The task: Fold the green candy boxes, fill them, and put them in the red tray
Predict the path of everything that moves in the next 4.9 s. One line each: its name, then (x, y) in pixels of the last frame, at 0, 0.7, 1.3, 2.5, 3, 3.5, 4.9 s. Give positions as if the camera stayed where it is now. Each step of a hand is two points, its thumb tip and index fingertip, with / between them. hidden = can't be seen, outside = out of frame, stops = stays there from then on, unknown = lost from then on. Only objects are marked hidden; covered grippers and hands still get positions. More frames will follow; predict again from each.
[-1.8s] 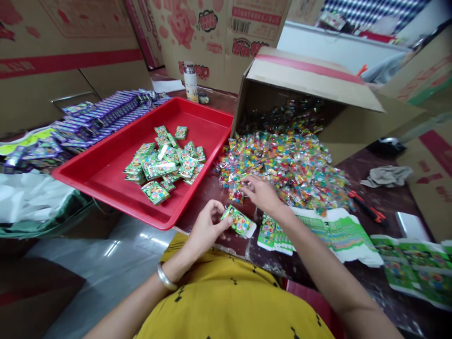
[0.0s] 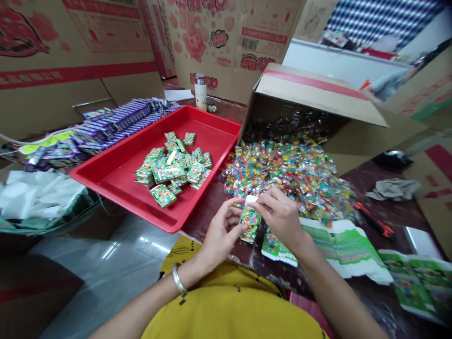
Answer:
green candy box: (249, 221) (249, 224) (247, 227) (188, 196) stops
green candy box: hidden hidden hidden (264, 225) (252, 226) (250, 230) (251, 224)
left hand: (249, 225)/(244, 202) (251, 222)/(245, 205) (247, 225)/(250, 205) (273, 268)/(287, 249) (251, 249)/(261, 229) (246, 242)/(249, 219) (249, 227)/(248, 208)
right hand: (254, 203)/(255, 208) (258, 210)/(264, 205) (255, 209)/(257, 217) (311, 239)/(332, 230) (288, 228)/(281, 223) (254, 209)/(258, 211) (255, 216)/(255, 209)

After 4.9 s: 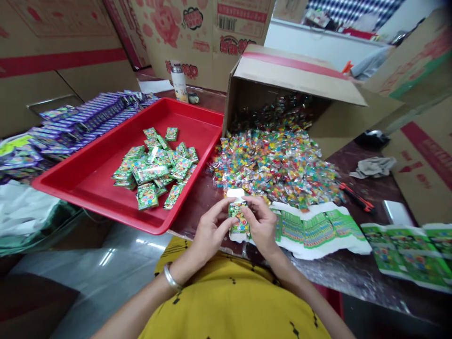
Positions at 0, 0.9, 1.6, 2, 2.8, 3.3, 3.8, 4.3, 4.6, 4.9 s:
green candy box: (239, 217) (236, 226) (231, 208) (235, 209) (244, 214) (243, 219) (240, 220) (230, 210) hidden hidden
wrapped candy packet: hidden hidden (267, 199) (256, 200) hidden hidden hidden hidden hidden hidden
left hand: (237, 220)/(236, 201) (234, 223)/(235, 202) (223, 209)/(213, 200) (234, 220)/(236, 209) (241, 221)/(233, 192) (241, 219)/(242, 204) (237, 217)/(234, 201) (223, 204)/(228, 189) (208, 180)/(195, 150) (243, 237)/(242, 205)
right hand: (243, 208)/(243, 201) (241, 205)/(243, 213) (267, 200)/(268, 194) (259, 199)/(257, 192) (261, 198)/(256, 192) (248, 207)/(248, 209) (243, 201)/(246, 203) (251, 203)/(243, 194) (263, 202)/(259, 202) (252, 209)/(251, 200)

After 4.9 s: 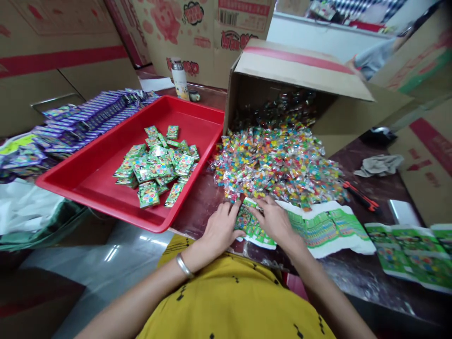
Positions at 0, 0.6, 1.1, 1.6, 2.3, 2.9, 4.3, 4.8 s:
green candy box: (244, 217) (249, 215) (242, 220) (241, 206) (244, 218) (238, 222) (230, 222) (229, 206)
left hand: (244, 235)/(243, 203) (247, 232)/(244, 204) (250, 222)/(255, 203) (244, 208)/(248, 204) (243, 215)/(243, 200) (237, 216)/(235, 200) (222, 213)/(213, 209) (228, 216)/(228, 203)
right hand: (253, 207)/(252, 198) (255, 197)/(258, 202) (248, 220)/(249, 208) (255, 214)/(257, 195) (250, 204)/(250, 202) (244, 204)/(248, 204) (245, 197)/(245, 191) (253, 190)/(248, 193)

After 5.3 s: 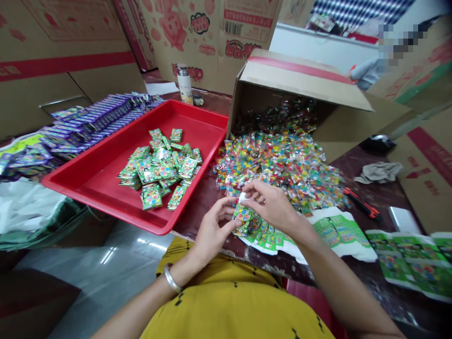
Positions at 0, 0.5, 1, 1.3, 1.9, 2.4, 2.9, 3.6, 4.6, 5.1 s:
green candy box: (242, 218) (244, 221) (244, 220) (246, 223) (244, 228) hidden hidden hidden hidden hidden
green candy box: hidden hidden hidden hidden hidden (254, 227) (256, 222) (258, 224) (260, 230) (250, 216)
left hand: (243, 222)/(238, 201) (245, 220)/(243, 205) (245, 221)/(237, 204) (245, 224)/(243, 201) (246, 227)/(245, 204) (198, 146)/(183, 123) (252, 240)/(250, 210) (253, 240)/(251, 211) (260, 253)/(269, 230) (253, 220)/(251, 213)
right hand: (243, 203)/(240, 196) (251, 210)/(249, 209) (247, 206)/(250, 205) (247, 202)/(251, 207) (251, 205)/(252, 214) (268, 206)/(264, 197) (263, 213)/(263, 207) (265, 208)/(264, 209) (268, 252)/(261, 245) (256, 213)/(254, 215)

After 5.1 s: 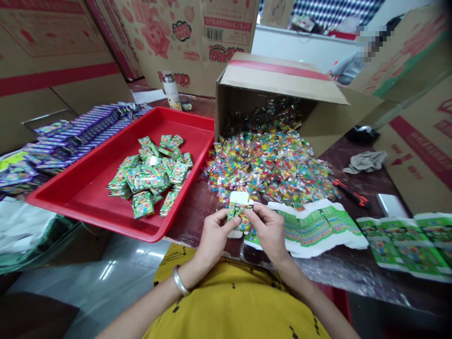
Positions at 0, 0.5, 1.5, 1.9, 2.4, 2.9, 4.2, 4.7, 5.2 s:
green candy box: (239, 216) (238, 224) (236, 225) (226, 214) (196, 194) (228, 213) (231, 218) (232, 219) (178, 162)
wrapped candy packet: hidden hidden hidden hidden (223, 197) (233, 198) hidden hidden hidden
left hand: (243, 219)/(241, 212) (237, 225)/(238, 209) (235, 225)/(235, 202) (220, 213)/(209, 210) (201, 200)/(202, 190) (226, 221)/(228, 208) (234, 218)/(225, 205) (231, 221)/(226, 195) (186, 167)/(183, 148)
right hand: (246, 212)/(245, 214) (244, 210)/(240, 211) (242, 205)/(242, 211) (252, 202)/(249, 194) (232, 203)/(227, 200) (236, 194)/(238, 196) (237, 203)/(240, 198) (233, 200)/(240, 204) (258, 196)/(254, 183)

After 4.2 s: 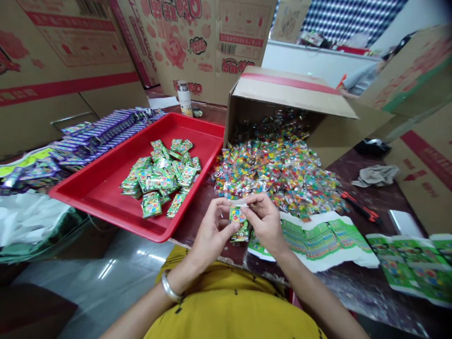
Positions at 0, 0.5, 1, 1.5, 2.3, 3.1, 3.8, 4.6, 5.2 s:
green candy box: (239, 223) (239, 224) (191, 166) hidden hidden hidden hidden hidden hidden
green candy box: (256, 243) (256, 243) (256, 243) (260, 230) (248, 230) (249, 218) (241, 227) (227, 238) (223, 213)
left hand: (241, 223)/(232, 209) (237, 226)/(233, 200) (197, 170)/(194, 153) (257, 249)/(255, 216) (256, 232)/(261, 216) (247, 221)/(240, 199) (241, 224)/(238, 209) (224, 232)/(217, 229) (224, 224)/(224, 217)
right hand: (244, 208)/(247, 203) (240, 205)/(246, 210) (265, 203)/(261, 190) (269, 218)/(267, 211) (252, 229)/(254, 218) (253, 213)/(256, 200) (245, 212)/(249, 210) (239, 208)/(236, 204) (246, 184)/(249, 188)

